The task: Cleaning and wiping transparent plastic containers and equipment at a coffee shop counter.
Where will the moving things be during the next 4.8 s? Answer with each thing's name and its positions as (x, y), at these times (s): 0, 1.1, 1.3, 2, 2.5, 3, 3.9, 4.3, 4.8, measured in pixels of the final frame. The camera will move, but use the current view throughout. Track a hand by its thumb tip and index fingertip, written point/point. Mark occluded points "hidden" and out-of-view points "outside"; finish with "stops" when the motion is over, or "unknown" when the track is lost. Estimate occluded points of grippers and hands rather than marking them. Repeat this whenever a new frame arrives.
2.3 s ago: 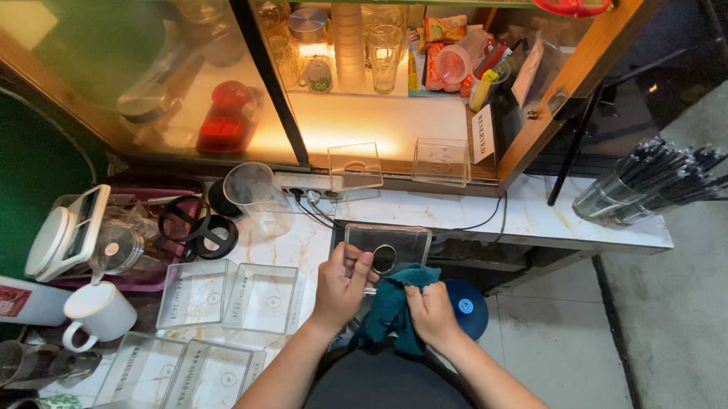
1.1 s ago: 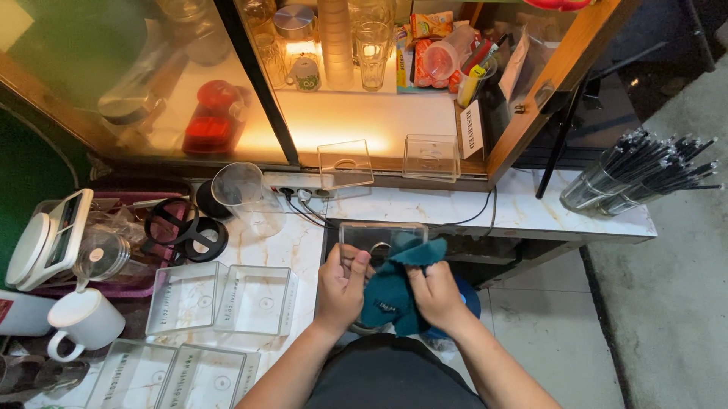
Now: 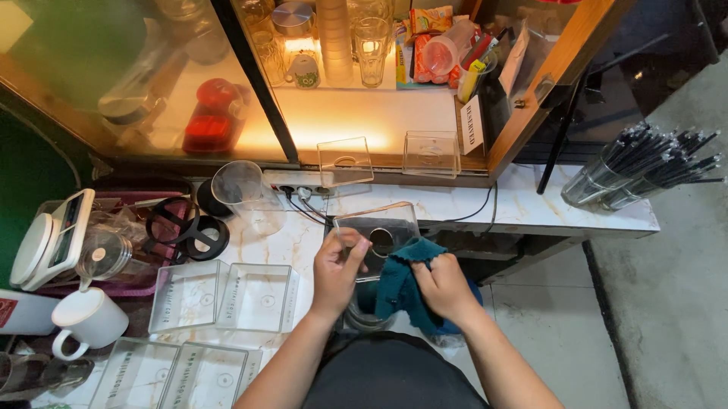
clear square plastic lid with round hole: (380, 241) (380, 262) (374, 254) (379, 253) (388, 259) (373, 253) (382, 261) (369, 258) (383, 264)
teal cleaning cloth: (407, 282) (408, 262) (399, 279) (396, 285) (415, 264) (398, 284) (396, 289) (390, 299) (405, 277)
left hand: (360, 243)/(361, 246) (375, 262)/(370, 265) (366, 255)/(363, 255) (370, 254)/(366, 254) (384, 264)/(377, 266) (359, 254)/(363, 252) (356, 253)/(363, 268) (346, 251)/(357, 264) (368, 263)/(369, 273)
right hand: (412, 262)/(410, 263) (418, 246)/(409, 246) (405, 268)/(395, 267) (409, 273)/(400, 272) (429, 250)/(420, 249) (411, 265)/(402, 263) (410, 265)/(406, 274) (402, 277)/(397, 284) (421, 258)/(411, 262)

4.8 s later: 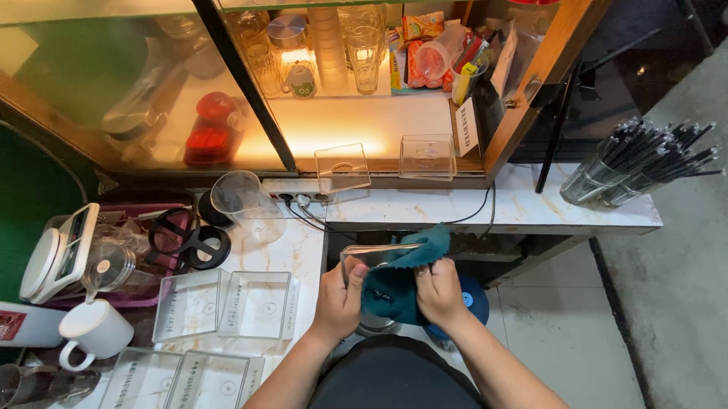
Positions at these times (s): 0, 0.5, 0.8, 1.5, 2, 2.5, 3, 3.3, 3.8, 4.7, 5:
teal cleaning cloth: (403, 278) (415, 269) (424, 262) (415, 268) (404, 284) (390, 304) (402, 277) (399, 284) (412, 273) (396, 285) (393, 289)
left hand: (364, 265)/(366, 276) (373, 273)/(376, 267) (378, 277)/(373, 272) (375, 276)/(371, 278) (368, 265)/(365, 269) (355, 263)/(355, 265) (366, 273)/(365, 276) (350, 270)/(357, 274) (369, 282)/(366, 277) (361, 268)/(359, 278) (361, 265)/(360, 273)
right hand: (418, 259)/(408, 264) (430, 251)/(425, 253) (427, 252)/(417, 254) (428, 252)/(418, 251) (423, 265)/(413, 268) (407, 281)/(399, 281) (413, 260)/(402, 261) (407, 269)/(400, 269) (411, 268)/(410, 264) (407, 262)/(400, 262) (405, 264)/(398, 267)

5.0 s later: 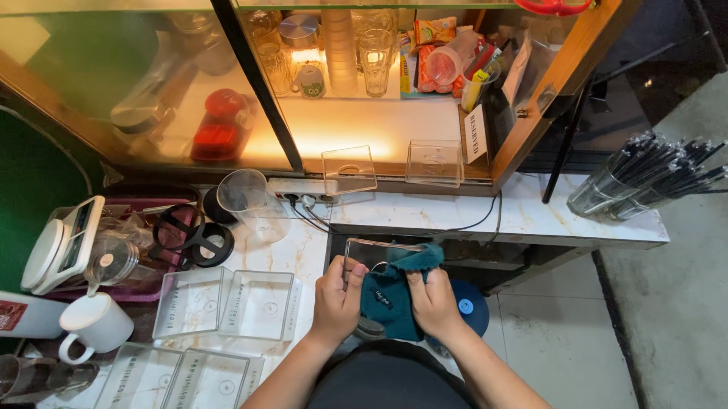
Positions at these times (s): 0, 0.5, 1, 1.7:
teal cleaning cloth: (395, 292) (399, 288) (381, 311) (396, 294)
right hand: (408, 267)/(400, 270) (411, 263)/(403, 265) (395, 291)/(391, 298) (416, 275)/(411, 269)

